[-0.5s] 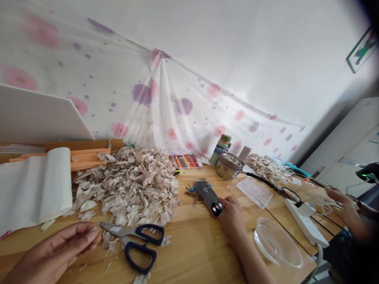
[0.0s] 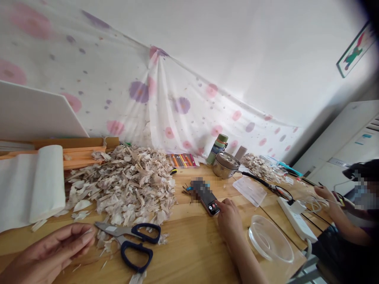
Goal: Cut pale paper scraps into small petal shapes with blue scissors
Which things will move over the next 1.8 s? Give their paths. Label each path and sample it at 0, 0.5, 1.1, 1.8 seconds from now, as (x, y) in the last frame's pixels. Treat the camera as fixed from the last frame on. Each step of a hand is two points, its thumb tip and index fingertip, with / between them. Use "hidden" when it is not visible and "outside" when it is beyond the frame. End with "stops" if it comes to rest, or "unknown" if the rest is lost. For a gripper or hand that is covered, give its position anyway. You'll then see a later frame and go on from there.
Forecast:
blue-handled scissors: (129, 237) (129, 237) (135, 235) (140, 227)
small pale paper scrap: hidden (93, 235) (92, 251) (97, 255)
right hand: (224, 210)/(212, 206) (221, 213)/(212, 206) (105, 248)/(110, 244) (109, 253)/(107, 262)

